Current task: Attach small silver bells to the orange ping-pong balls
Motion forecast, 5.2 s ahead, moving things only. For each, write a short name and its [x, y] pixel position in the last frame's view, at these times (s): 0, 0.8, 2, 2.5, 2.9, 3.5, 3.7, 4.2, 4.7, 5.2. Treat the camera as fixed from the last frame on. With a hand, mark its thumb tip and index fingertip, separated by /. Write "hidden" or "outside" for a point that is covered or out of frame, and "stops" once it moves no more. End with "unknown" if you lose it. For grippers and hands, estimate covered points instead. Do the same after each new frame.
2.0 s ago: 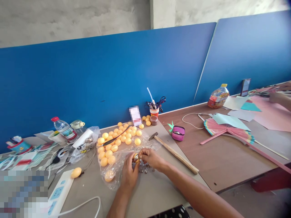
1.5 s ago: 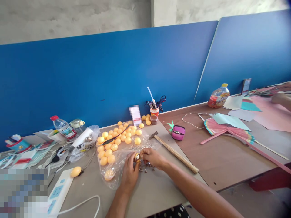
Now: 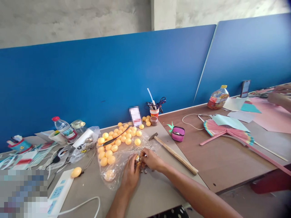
orange ping-pong ball with silver bells: [137, 159] [131, 157] hidden [132, 158] [131, 157] [135, 156] stops
left hand: [137, 163]/[137, 155] [132, 158]/[131, 151] unknown
right hand: [141, 159]/[141, 159] [145, 171]/[140, 169] [142, 172]/[141, 173] [142, 170]/[140, 172] [142, 156]/[142, 155] [140, 158]/[139, 158] [140, 159]/[139, 158] [140, 158]/[139, 159] [140, 158]/[139, 159] [142, 159]/[140, 160]

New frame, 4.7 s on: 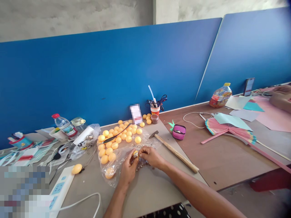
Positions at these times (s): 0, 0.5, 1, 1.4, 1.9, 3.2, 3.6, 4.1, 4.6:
left hand: [138, 158]/[135, 149] [139, 159]/[137, 150] [139, 160]/[139, 152] [137, 160]/[138, 152] [137, 159]/[138, 151] [133, 154]/[129, 148] [129, 153]/[130, 149] stops
right hand: [141, 156]/[140, 157] [142, 157]/[141, 158] [144, 158]/[141, 158] [144, 158]/[141, 157] [143, 157]/[142, 157] [142, 172]/[139, 172] [139, 171]/[139, 171] [138, 179]/[135, 174] [134, 181]/[136, 180]

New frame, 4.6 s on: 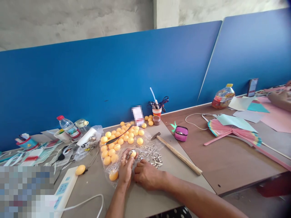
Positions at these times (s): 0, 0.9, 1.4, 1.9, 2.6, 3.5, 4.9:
left hand: [132, 154]/[130, 149] [134, 155]/[132, 150] [133, 154]/[131, 149] [131, 153]/[131, 149] [133, 154]/[132, 151] [140, 158]/[136, 151] [140, 159]/[138, 153]
right hand: [137, 182]/[138, 182] [140, 172]/[139, 175] [143, 156]/[142, 156] [144, 148]/[146, 151] [146, 150]/[145, 149] [142, 157]/[142, 156] [141, 158]/[142, 158]

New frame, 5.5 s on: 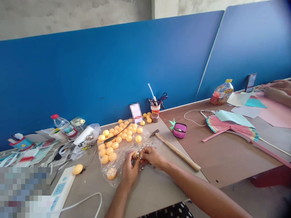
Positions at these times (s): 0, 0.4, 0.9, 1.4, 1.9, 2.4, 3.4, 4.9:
left hand: [137, 158]/[137, 152] [137, 159]/[137, 152] [138, 158]/[138, 152] [134, 153]/[131, 148] [134, 153]/[132, 148] [134, 152]/[131, 148] [134, 152]/[130, 148] [138, 156]/[136, 149]
right hand: [140, 157]/[141, 157] [138, 157]/[141, 157] [141, 156]/[142, 156] [144, 172]/[141, 174] [141, 170]/[140, 173] [147, 163]/[144, 167] [143, 170]/[143, 171] [141, 155]/[140, 155]

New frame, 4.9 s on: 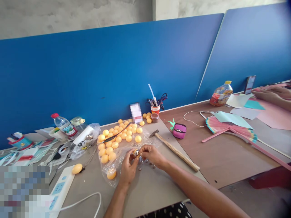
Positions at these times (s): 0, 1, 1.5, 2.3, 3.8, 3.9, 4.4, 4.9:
left hand: [138, 156]/[135, 149] [138, 159]/[137, 151] [137, 155]/[135, 149] [132, 152]/[130, 146] [137, 155]/[134, 149] [137, 155]/[134, 149] [138, 157]/[136, 150] [138, 157]/[136, 150]
right hand: [141, 155]/[140, 155] [139, 156]/[143, 155] [140, 153]/[142, 152] [141, 170]/[140, 172] [142, 154]/[141, 153] [142, 151]/[141, 151] [141, 154]/[142, 153] [141, 154]/[142, 153]

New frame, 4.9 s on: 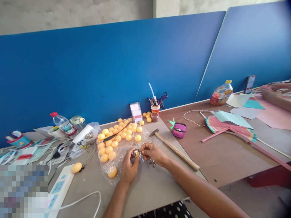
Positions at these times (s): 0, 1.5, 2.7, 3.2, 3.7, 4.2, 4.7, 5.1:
orange ping-pong ball with silver bells: [136, 154] [137, 155] [130, 150] [130, 150] [129, 150] [127, 149] [127, 150] [132, 151]
left hand: [138, 156]/[136, 149] [138, 158]/[138, 151] [132, 151]/[129, 146] [131, 151]/[128, 146] [130, 151]/[127, 146] [128, 150]/[125, 145] [129, 151]/[126, 146] [133, 152]/[131, 146]
right hand: [141, 153]/[141, 152] [142, 155]/[142, 154] [144, 157]/[140, 158] [137, 160]/[138, 162] [145, 160]/[146, 164] [135, 162]/[133, 161] [137, 161]/[137, 162] [143, 151]/[137, 153]

